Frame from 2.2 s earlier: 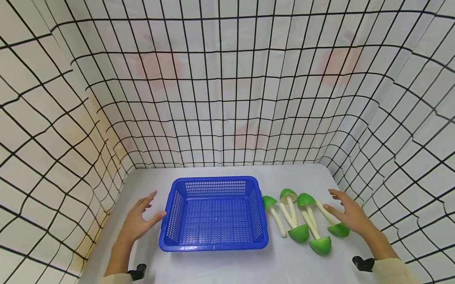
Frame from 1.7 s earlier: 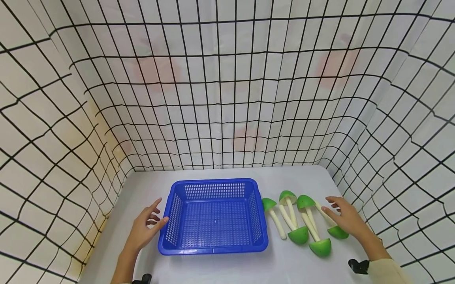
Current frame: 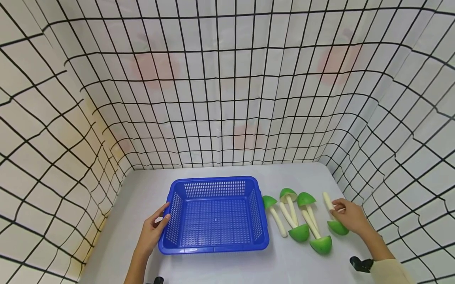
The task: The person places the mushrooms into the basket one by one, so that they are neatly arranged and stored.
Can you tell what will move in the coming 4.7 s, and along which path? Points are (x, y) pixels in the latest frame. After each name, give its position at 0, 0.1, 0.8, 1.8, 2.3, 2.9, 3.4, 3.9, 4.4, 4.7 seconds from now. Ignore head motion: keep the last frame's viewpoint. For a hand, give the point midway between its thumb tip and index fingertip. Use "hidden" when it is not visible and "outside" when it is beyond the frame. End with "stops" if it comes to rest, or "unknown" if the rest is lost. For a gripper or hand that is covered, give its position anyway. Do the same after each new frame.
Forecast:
green-capped toy mushroom: (333, 217) (332, 216) (321, 209) (284, 201) (272, 200) (254, 198) (240, 201) (226, 205) (215, 209) (210, 213)
right hand: (336, 207) (335, 206) (324, 200) (289, 192) (276, 190) (259, 190) (245, 193) (232, 196) (221, 202) (216, 205)

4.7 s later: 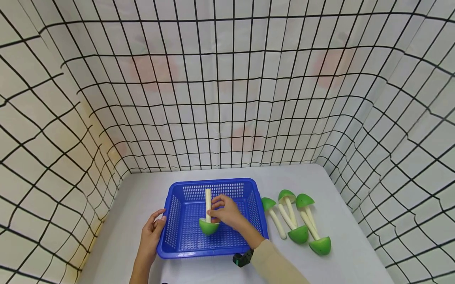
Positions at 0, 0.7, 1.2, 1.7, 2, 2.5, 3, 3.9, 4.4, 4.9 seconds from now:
green-capped toy mushroom: (208, 215) (195, 221) (188, 224) stops
right hand: (214, 207) (201, 214) (194, 216) (192, 218) (192, 219) (192, 219) (194, 219) (208, 213) (219, 212) (230, 209)

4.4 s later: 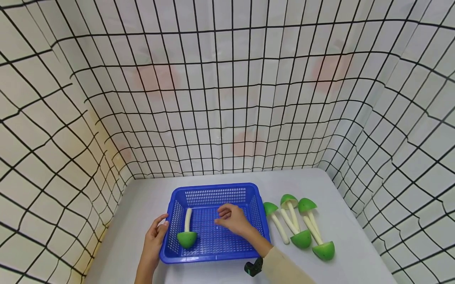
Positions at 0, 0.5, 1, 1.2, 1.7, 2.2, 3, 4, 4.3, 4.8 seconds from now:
right hand: (221, 216) (232, 213) (243, 207) (249, 206) (265, 203) (281, 200) (301, 204) (314, 208) (318, 213) (319, 218)

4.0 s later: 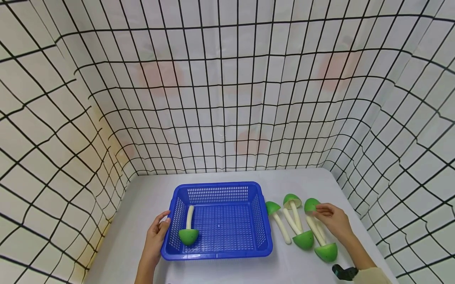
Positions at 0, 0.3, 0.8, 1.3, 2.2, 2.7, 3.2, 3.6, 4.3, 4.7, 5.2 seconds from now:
green-capped toy mushroom: (316, 216) (317, 216) (317, 217) (315, 217) (321, 210) (318, 207) (315, 205) (308, 203) (299, 199) (291, 197) (282, 195)
right hand: (317, 209) (322, 214) (322, 219) (320, 218) (325, 212) (322, 209) (318, 207) (312, 205) (304, 201) (296, 199) (288, 198)

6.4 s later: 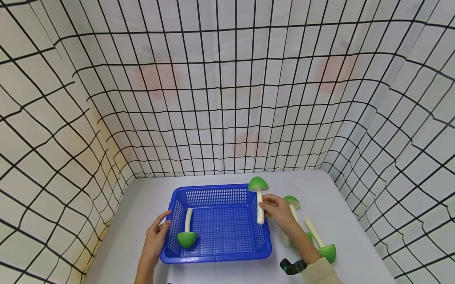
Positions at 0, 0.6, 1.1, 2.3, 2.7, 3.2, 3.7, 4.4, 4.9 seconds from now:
green-capped toy mushroom: (259, 196) (251, 197) (244, 199) (228, 201) (221, 202) (213, 206) (208, 209) (202, 216) (202, 221)
right hand: (264, 200) (255, 201) (248, 203) (232, 204) (226, 205) (218, 210) (213, 214) (207, 221) (206, 226)

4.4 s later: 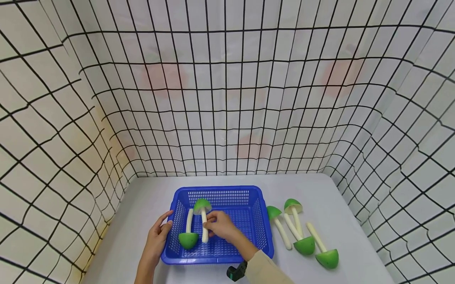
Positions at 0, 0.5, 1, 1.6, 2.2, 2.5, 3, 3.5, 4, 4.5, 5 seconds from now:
green-capped toy mushroom: (204, 217) (204, 222) (202, 224) stops
right hand: (209, 222) (208, 227) (208, 230) (207, 233) (211, 231) (215, 230) (221, 227) (229, 223) (242, 214) (261, 210) (274, 208)

